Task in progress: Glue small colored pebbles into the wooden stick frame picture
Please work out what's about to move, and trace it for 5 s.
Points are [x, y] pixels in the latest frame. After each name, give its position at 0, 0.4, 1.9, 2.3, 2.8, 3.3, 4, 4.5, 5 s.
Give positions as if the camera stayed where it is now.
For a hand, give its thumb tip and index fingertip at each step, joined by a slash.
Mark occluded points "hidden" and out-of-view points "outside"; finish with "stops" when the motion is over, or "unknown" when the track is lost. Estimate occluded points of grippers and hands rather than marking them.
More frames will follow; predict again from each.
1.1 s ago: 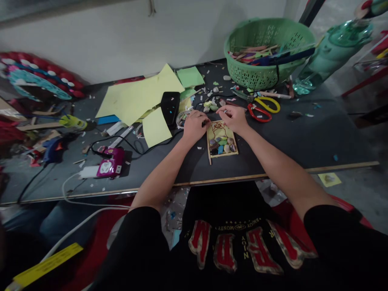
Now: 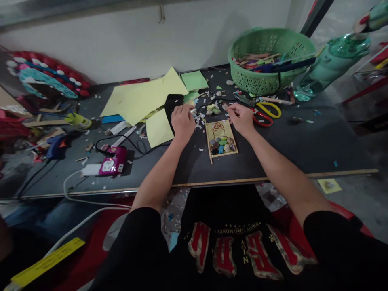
white tape roll: hidden hidden hidden hidden hidden [201, 110] [212, 113] stops
left hand: [188, 113]/[194, 111] [192, 116]/[195, 116] [199, 119]/[198, 116] [197, 118]/[196, 117] [197, 123]/[198, 116] [203, 117]/[203, 109] [214, 123]/[213, 118] [213, 122]/[210, 123] [214, 124]/[210, 125]

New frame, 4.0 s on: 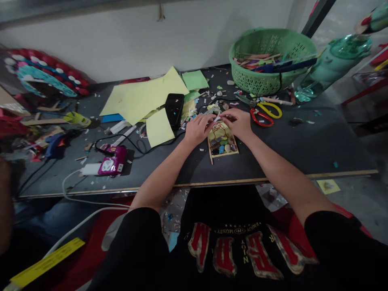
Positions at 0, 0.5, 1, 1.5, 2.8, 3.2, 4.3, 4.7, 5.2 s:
white tape roll: [213, 112] [214, 111] [213, 111] [213, 111] [215, 110] [221, 109] [224, 108] [220, 117] [219, 118]
left hand: [214, 123]/[214, 118] [214, 122]/[211, 123] [214, 124]/[211, 125] [212, 121]/[209, 124] [213, 121]/[208, 121] [217, 124]/[214, 114] [216, 123]/[216, 120] [213, 117]/[210, 117] [213, 118]/[210, 106]
right hand: [221, 117]/[219, 116] [229, 111]/[226, 110] [222, 117]/[219, 117] [232, 108]/[227, 106] [213, 126]/[209, 120] [221, 115]/[217, 120] [218, 120]/[215, 119] stops

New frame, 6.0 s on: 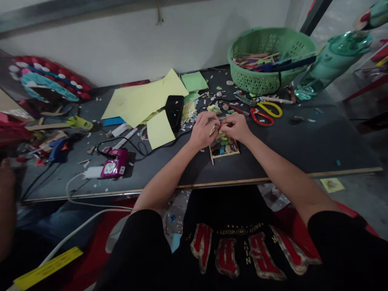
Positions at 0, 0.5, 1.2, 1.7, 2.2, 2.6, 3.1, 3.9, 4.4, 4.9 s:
white tape roll: [232, 110] [248, 102] [255, 103] stops
small green pebble: hidden hidden hidden hidden [196, 118] [198, 119] [202, 119] [216, 117] stops
left hand: [218, 127]/[217, 126] [211, 119]/[216, 119] [203, 111]/[221, 113] [196, 110]/[196, 108] [201, 113]/[200, 111] [202, 116]/[205, 114] [208, 118]/[211, 113] [212, 121]/[214, 116] [207, 116]/[207, 107] [217, 121]/[217, 118]
right hand: [222, 127]/[222, 131] [241, 106]/[242, 104] [224, 111]/[224, 110] [232, 113]/[236, 92] [231, 115]/[234, 93] [229, 115]/[229, 97] [225, 114]/[226, 98] [215, 122]/[218, 109] [216, 122]/[217, 109] [220, 122]/[214, 107]

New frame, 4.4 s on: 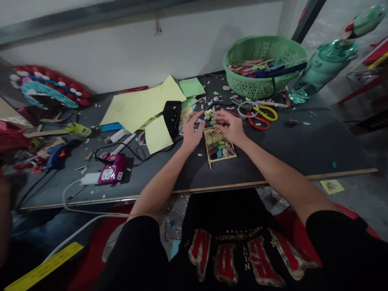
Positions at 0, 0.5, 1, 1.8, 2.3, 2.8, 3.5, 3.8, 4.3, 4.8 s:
left hand: [204, 121]/[204, 112] [214, 126]/[214, 122] [213, 128]/[215, 126] [213, 128]/[214, 133] [213, 127]/[214, 127] [212, 127]/[213, 123] [213, 127]/[213, 124] [214, 128]/[212, 127] [213, 130]/[211, 126] [210, 127]/[210, 122]
right hand: [213, 126]/[213, 115] [217, 127]/[211, 113] [218, 128]/[210, 111] [215, 129]/[208, 115] [216, 127]/[210, 117] [215, 125]/[214, 114] [215, 125]/[215, 116] [214, 125]/[215, 115] [215, 124]/[218, 115] [226, 114]/[224, 105]

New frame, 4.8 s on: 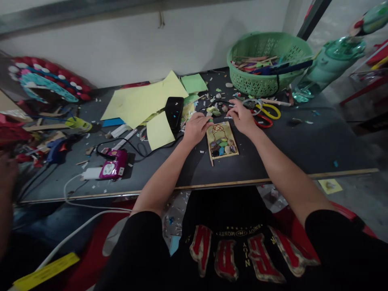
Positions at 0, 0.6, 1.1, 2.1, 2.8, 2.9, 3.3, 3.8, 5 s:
right hand: [228, 111]/[227, 102] [231, 118]/[231, 105] [221, 115]/[220, 115] [217, 119]/[216, 121] [217, 120]/[214, 121] [216, 120]/[214, 121] [215, 123]/[210, 119] [219, 121]/[212, 114] [217, 122]/[216, 120]

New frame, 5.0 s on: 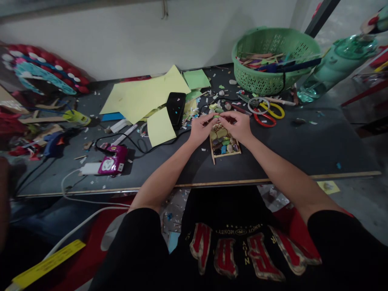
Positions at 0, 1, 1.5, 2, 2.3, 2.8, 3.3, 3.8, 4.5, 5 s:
right hand: [220, 119]/[219, 117] [218, 119]/[221, 122] [220, 121]/[222, 118] [222, 124]/[220, 122] [223, 124]/[220, 122] [222, 123]/[220, 121] [221, 123]/[222, 118] [222, 123]/[219, 121] [242, 109]/[236, 102] [227, 115]/[223, 112]

